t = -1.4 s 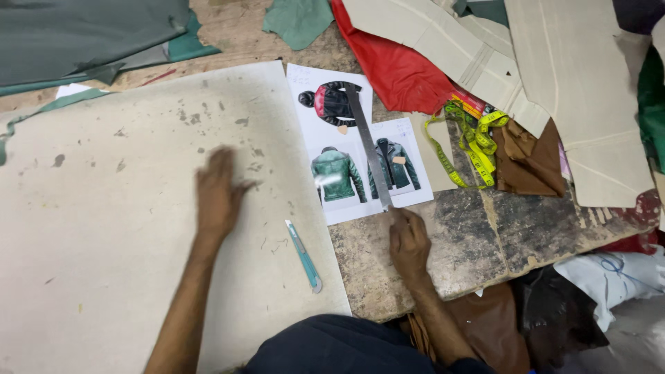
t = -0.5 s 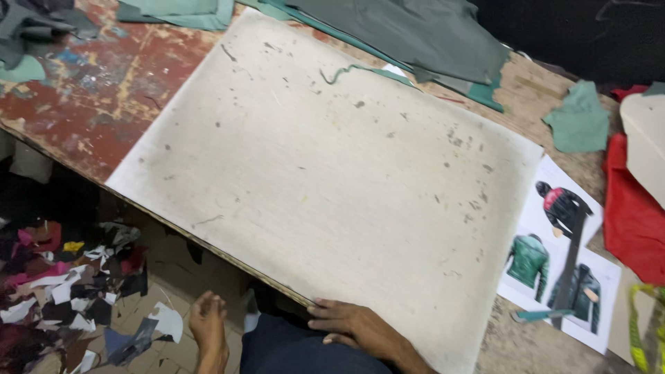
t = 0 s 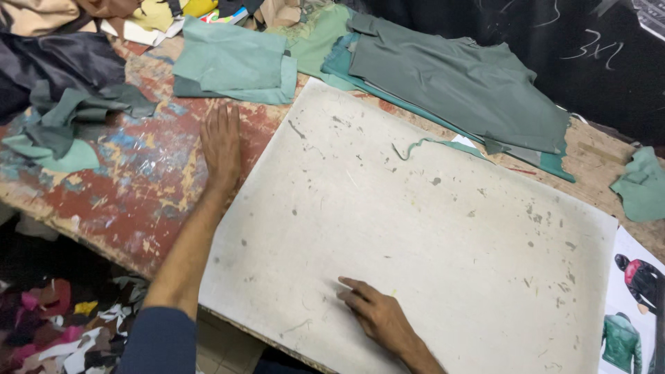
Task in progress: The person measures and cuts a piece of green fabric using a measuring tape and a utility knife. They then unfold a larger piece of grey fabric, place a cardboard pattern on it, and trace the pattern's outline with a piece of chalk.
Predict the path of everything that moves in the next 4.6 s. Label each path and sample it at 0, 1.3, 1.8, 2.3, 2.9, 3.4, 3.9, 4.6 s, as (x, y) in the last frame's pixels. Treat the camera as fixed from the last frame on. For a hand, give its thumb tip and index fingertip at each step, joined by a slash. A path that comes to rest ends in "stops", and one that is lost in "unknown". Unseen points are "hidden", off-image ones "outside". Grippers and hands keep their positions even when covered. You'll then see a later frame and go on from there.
folded mint green leather: (234, 62) (201, 58) (192, 87) stops
large grey-green leather hide: (452, 83) (439, 67) (390, 127) (308, 216) outside (391, 260) (373, 254) (390, 270)
left hand: (237, 141)/(232, 109) (210, 80)/(221, 70) (328, 152)/(344, 121) (157, 266)/(170, 247) (177, 275)/(177, 264) (299, 212)/(287, 186) (283, 173)/(277, 173) (313, 171)/(314, 169)
right hand: (355, 307)/(344, 295) (441, 113)/(435, 105) (345, 190)/(346, 173) (457, 237)/(449, 226) outside (517, 367)/(537, 352) (514, 326)/(529, 326) (515, 323)/(533, 326)

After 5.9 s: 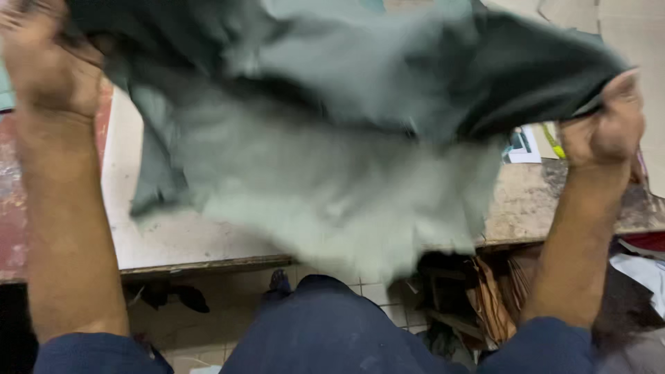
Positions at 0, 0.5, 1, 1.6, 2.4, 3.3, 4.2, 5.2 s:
large grey-green leather hide: (332, 114) (323, 117) (310, 145) (301, 167) (286, 149) (303, 139) (307, 149) (298, 137)
left hand: (83, 34)/(99, 41) (147, 77)/(146, 79) (183, 173)/(178, 177) (174, 207)/(166, 217) (189, 107)/(161, 98) (180, 91)/(180, 92) (184, 84)/(174, 89) (257, 166)/(229, 143)
right hand: (618, 87)/(584, 74) (505, 145)/(493, 143) (447, 210)/(441, 209) (438, 256)/(438, 255) (332, 191)/(331, 155) (395, 120)/(404, 101) (187, 206)/(177, 171) (215, 79)/(199, 59)

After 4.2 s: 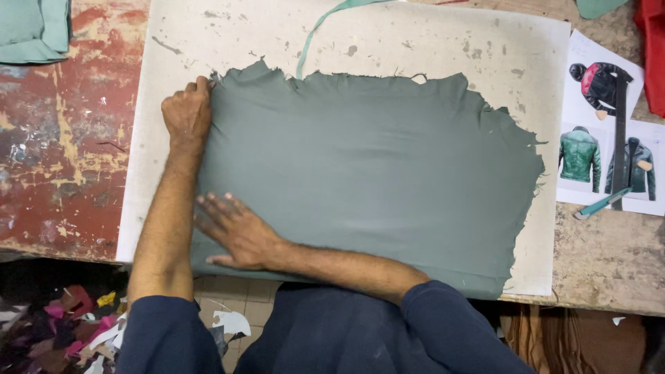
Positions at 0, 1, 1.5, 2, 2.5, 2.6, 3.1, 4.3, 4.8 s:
large grey-green leather hide: (359, 182) (350, 177) (358, 190) (331, 192) (349, 214) (351, 217) (347, 219) (340, 196) (360, 228)
left hand: (212, 81)/(200, 89) (295, 215)/(263, 183) (207, 268)/(202, 267) (228, 300)/(235, 296) (222, 309)/(232, 312) (221, 313)/(231, 315) (225, 310)/(235, 319) (247, 301)/(254, 288) (192, 331)/(205, 333)
right hand: (213, 259)/(202, 212) (251, 81)/(230, 52) (236, 216)/(228, 168) (339, 250)/(336, 209) (491, 242)/(511, 213) (491, 242)/(511, 213) (491, 246)/(509, 217) (229, 96)/(223, 59) unknown

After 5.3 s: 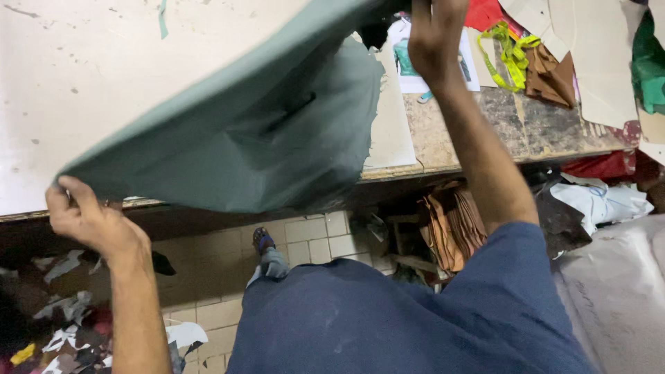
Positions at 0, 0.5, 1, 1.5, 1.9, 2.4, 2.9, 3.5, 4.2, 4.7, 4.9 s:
large grey-green leather hide: (260, 125) (246, 244) (226, 116) (219, 95) (225, 76) (224, 78) (204, 62) (221, 91) (230, 84) (223, 66) (225, 79)
thin mint green leather strip: (163, 19) (163, 19) (163, 19) (163, 19) (163, 19) (163, 19) (163, 19) (163, 19) (163, 19) (163, 19) outside
left hand: (73, 184)/(93, 195) (58, 246)/(69, 246) (81, 7)/(75, 7) (109, 12)/(103, 18) (96, 11)/(93, 23) (109, 3)/(101, 12) (235, 120)/(255, 84) outside outside outside outside

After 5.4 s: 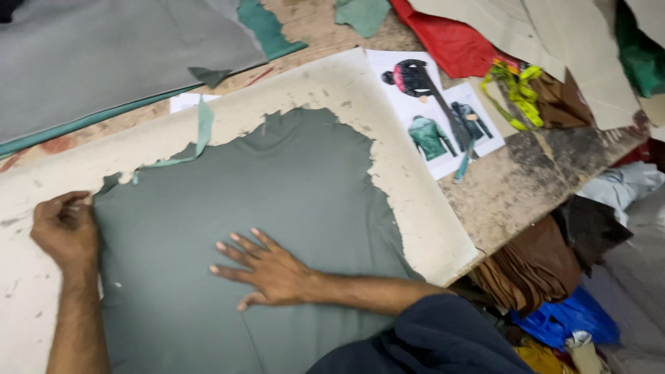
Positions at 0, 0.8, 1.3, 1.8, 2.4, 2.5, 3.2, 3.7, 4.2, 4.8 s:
large grey-green leather hide: (244, 255) (232, 227) (228, 263) (221, 303) stops
cardboard jacket panel pattern: hidden hidden outside outside outside outside outside (435, 206) (423, 260) (229, 286)
left hand: (83, 206)/(82, 202) (364, 256)/(339, 229) (417, 276)/(395, 242) (353, 223)/(310, 217) (351, 183)/(316, 184) (344, 184)/(310, 187) (402, 203)/(362, 180) (288, 329)/(267, 330) (251, 334)/(222, 339) (117, 328)/(101, 332)
right hand: (242, 301)/(220, 256) (414, 271)/(420, 263) (435, 277)/(420, 260) (486, 107)/(473, 89) outside outside (414, 64)/(393, 80) (416, 194)/(395, 195) (442, 185)/(437, 162) (384, 206)/(389, 179)

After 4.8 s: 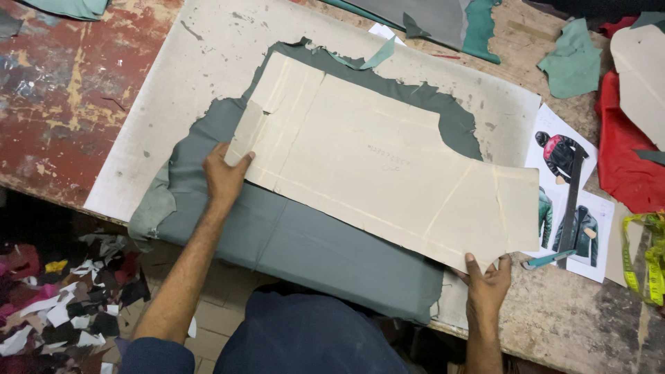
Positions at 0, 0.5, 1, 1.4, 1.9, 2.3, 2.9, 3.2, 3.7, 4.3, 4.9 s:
cardboard jacket panel pattern: (374, 161) (354, 138) (357, 136) (359, 138) (351, 124) (360, 114) (369, 108) (372, 110) (373, 111) (378, 118) (434, 115)
left hand: (250, 155)/(240, 149) (254, 149)/(240, 138) (255, 149)/(243, 133) (284, 155)/(284, 150) (246, 139)/(241, 133) (246, 139)/(236, 132) (246, 138)/(236, 130) (247, 140)/(238, 132) (248, 141)/(239, 131) (309, 125)/(301, 96) (318, 130)/(305, 97)
right hand: (468, 256)/(490, 242) (467, 262)/(488, 251) (471, 268)/(493, 262) (472, 263)/(495, 255) (464, 257)/(489, 251) (464, 254)/(486, 248) (463, 257)/(486, 252) (466, 258)/(488, 253) (465, 262)/(488, 257) (467, 258)/(488, 252) (470, 258)/(494, 250)

